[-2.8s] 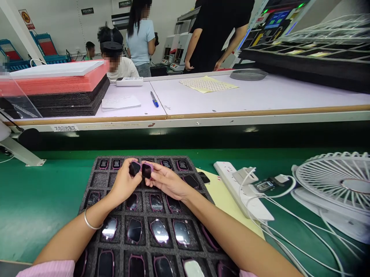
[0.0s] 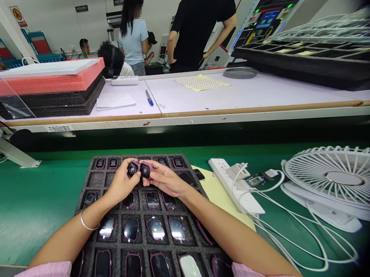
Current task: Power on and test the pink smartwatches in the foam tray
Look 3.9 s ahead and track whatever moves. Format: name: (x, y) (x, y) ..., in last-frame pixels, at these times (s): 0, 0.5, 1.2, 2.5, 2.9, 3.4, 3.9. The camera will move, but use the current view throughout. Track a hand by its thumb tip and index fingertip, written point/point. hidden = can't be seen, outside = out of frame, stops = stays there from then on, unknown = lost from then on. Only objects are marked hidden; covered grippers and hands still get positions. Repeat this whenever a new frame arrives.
left hand: (138, 172)/(137, 161) (139, 172)/(137, 161) (137, 164)/(136, 160) (139, 171)/(136, 162) (138, 165)/(137, 163) (138, 170)/(138, 163) (137, 169)/(137, 163)
right hand: (150, 174)/(140, 162) (150, 175)/(141, 163) (150, 166)/(145, 158) (147, 171)/(144, 160) (149, 163)/(145, 162) (147, 168)/(145, 162) (148, 169)/(145, 162)

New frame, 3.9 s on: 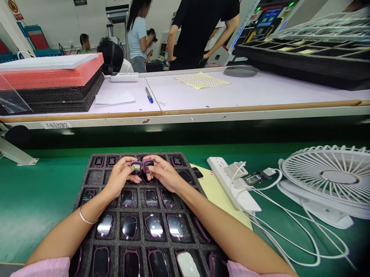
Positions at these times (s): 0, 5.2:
pink smartwatch: (136, 167) (122, 159)
pink smartwatch: (149, 165) (173, 151)
left hand: (136, 167)/(136, 161) (131, 169)/(124, 145)
right hand: (147, 167)/(144, 160) (169, 161)/(161, 141)

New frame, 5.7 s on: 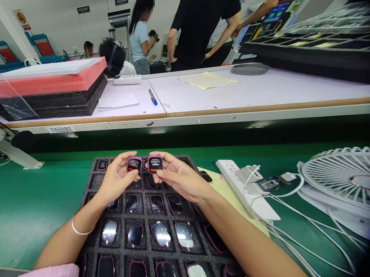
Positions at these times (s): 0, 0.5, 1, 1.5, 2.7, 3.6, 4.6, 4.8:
pink smartwatch: (134, 165) (142, 170) (140, 168) (135, 111) (140, 109) (138, 179) (135, 174) (136, 175)
pink smartwatch: (155, 164) (157, 167) (155, 167) (153, 111) (172, 106) (152, 179) (151, 175) (152, 174)
left hand: (141, 171)/(136, 154) (144, 169)/(143, 158) (142, 171)/(142, 157) (133, 117)/(134, 97) (154, 124)/(142, 84) (141, 182)/(139, 170) (138, 175)/(134, 164) (135, 172)/(135, 165)
right hand: (155, 172)/(150, 155) (152, 170)/(151, 160) (152, 172)/(149, 159) (157, 103)/(149, 98) (172, 124)/(164, 90) (152, 181)/(146, 171) (152, 173)/(147, 166) (153, 173)/(148, 164)

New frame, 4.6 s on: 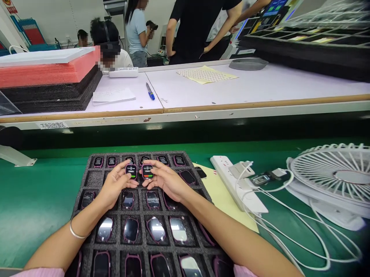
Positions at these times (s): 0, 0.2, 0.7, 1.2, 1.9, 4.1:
pink smartwatch: (131, 172) (132, 172) (131, 172) (132, 175) (101, 172) hidden
pink smartwatch: (147, 172) (148, 171) (149, 169) (151, 171) (128, 181) hidden
left hand: (134, 173)/(130, 160) (131, 169)/(131, 162) (129, 168)/(129, 164) (130, 169)/(131, 166) (107, 179)/(105, 165) (135, 169)/(131, 160)
right hand: (148, 170)/(143, 163) (149, 170)/(144, 161) (150, 169)/(146, 160) (148, 171)/(146, 164) (129, 189)/(125, 173) (148, 179)/(137, 163)

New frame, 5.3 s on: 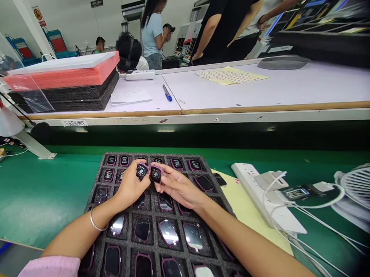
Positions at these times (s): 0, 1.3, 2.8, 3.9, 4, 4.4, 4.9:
pink smartwatch: (142, 172) (142, 171) (142, 171) (148, 170) stops
pink smartwatch: (156, 175) (157, 175) (158, 176) (161, 170) stops

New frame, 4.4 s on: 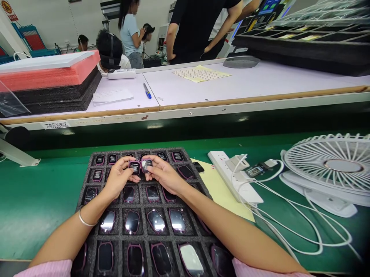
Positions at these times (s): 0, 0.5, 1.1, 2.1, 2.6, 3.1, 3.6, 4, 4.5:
pink smartwatch: (135, 167) (135, 167) (136, 169) (136, 168) (136, 167) hidden (120, 232) (131, 162) (134, 163)
pink smartwatch: (147, 165) (147, 166) (148, 167) (147, 167) (147, 165) (147, 167) (194, 254) (150, 162) (151, 162)
right hand: (145, 168)/(142, 159) (145, 170)/(143, 160) (147, 163)/(143, 161) (146, 168)/(143, 161) (145, 169)/(143, 160) (146, 181)/(143, 157) (217, 271)/(181, 219) (152, 158)/(151, 152) (154, 155)/(148, 154)

